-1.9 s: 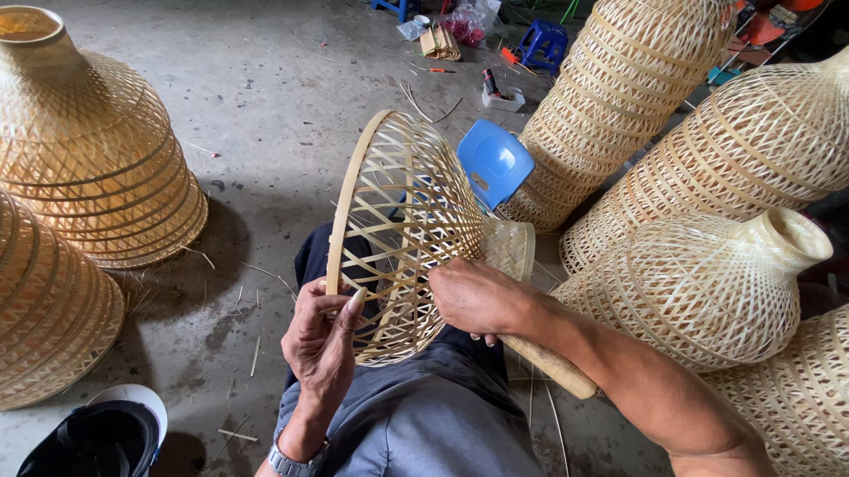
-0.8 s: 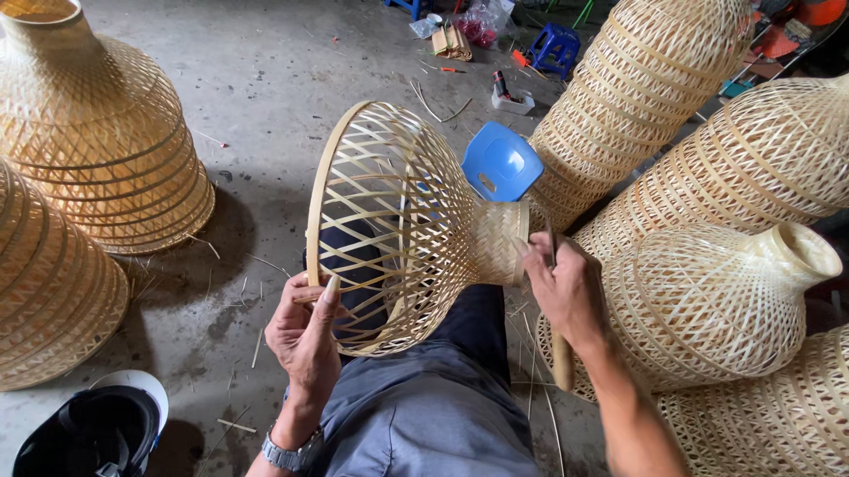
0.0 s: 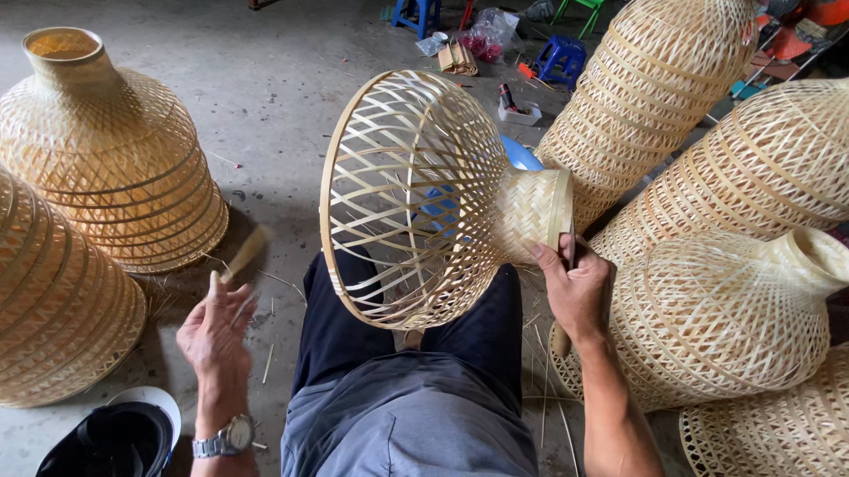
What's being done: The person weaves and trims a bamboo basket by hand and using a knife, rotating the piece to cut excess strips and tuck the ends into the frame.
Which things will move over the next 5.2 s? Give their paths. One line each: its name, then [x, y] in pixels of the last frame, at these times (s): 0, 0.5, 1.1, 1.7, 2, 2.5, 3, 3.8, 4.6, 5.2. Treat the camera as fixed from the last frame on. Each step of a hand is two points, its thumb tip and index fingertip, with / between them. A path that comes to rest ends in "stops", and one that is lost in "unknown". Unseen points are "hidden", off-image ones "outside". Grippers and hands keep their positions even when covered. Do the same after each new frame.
open-weave bamboo basket: [440, 201] [452, 248] [460, 240] [460, 248] [471, 261] [476, 243] [485, 251] [466, 254] stops
knife with wooden handle: [566, 289] [559, 270] [581, 293] [589, 300] [577, 302] [594, 322] [616, 332] [626, 315] [626, 316] [619, 311]
short bamboo strip offcut: [244, 256] [211, 289] stops
left hand: [226, 282]/[232, 284] [303, 266]/[307, 249] [339, 259]/[344, 247] [334, 258]/[339, 259] [341, 260]/[348, 262] [338, 264]/[346, 256] [343, 269]/[351, 257] [362, 283]/[362, 255] [357, 279]/[362, 273] [359, 280]/[364, 269]
right hand: [536, 246]/[542, 267] [523, 248]/[542, 254] [543, 267]/[558, 261] [550, 272]/[570, 262] [540, 267]/[566, 263] [551, 282]/[584, 278] [568, 291]/[605, 285] [584, 284]/[603, 279] [583, 286]/[601, 277] [575, 284]/[595, 275]

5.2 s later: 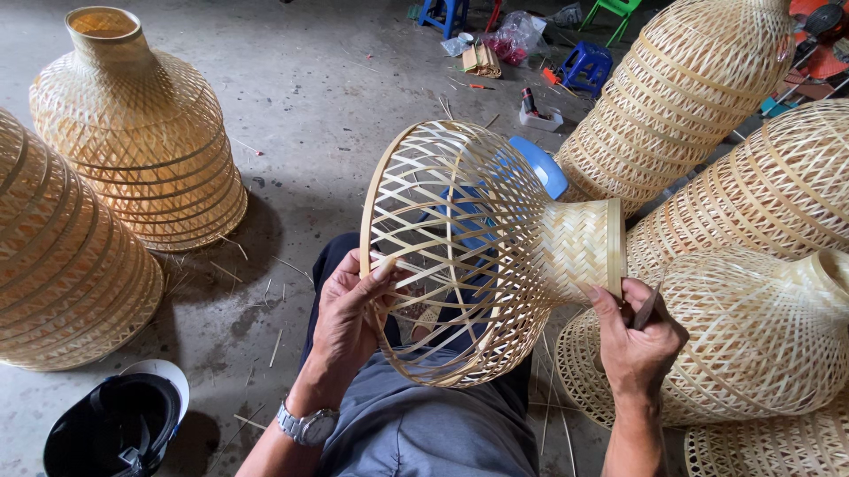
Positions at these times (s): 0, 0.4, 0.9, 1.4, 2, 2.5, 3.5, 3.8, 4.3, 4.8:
knife with wooden handle: [638, 321] [637, 318] [626, 324] [607, 331] [593, 322] [592, 327] [568, 340] [567, 347] [555, 348] [551, 345]
left hand: [381, 269]/[386, 258] [381, 267]/[387, 261] [375, 256]/[379, 251] [361, 247]/[364, 248] [434, 294]/[410, 258] [431, 287]/[419, 260] [432, 319]/[456, 291] [436, 309]/[454, 278] [407, 314]/[425, 271] [407, 316]/[423, 271]
right hand: [595, 290]/[616, 283] [595, 289]/[614, 280] [589, 292]/[612, 285] [570, 294]/[604, 286] [557, 286]/[590, 280] [556, 288]/[588, 281] [537, 298]/[566, 287] [534, 304]/[564, 295] [531, 317]/[560, 296] [539, 323]/[555, 292]

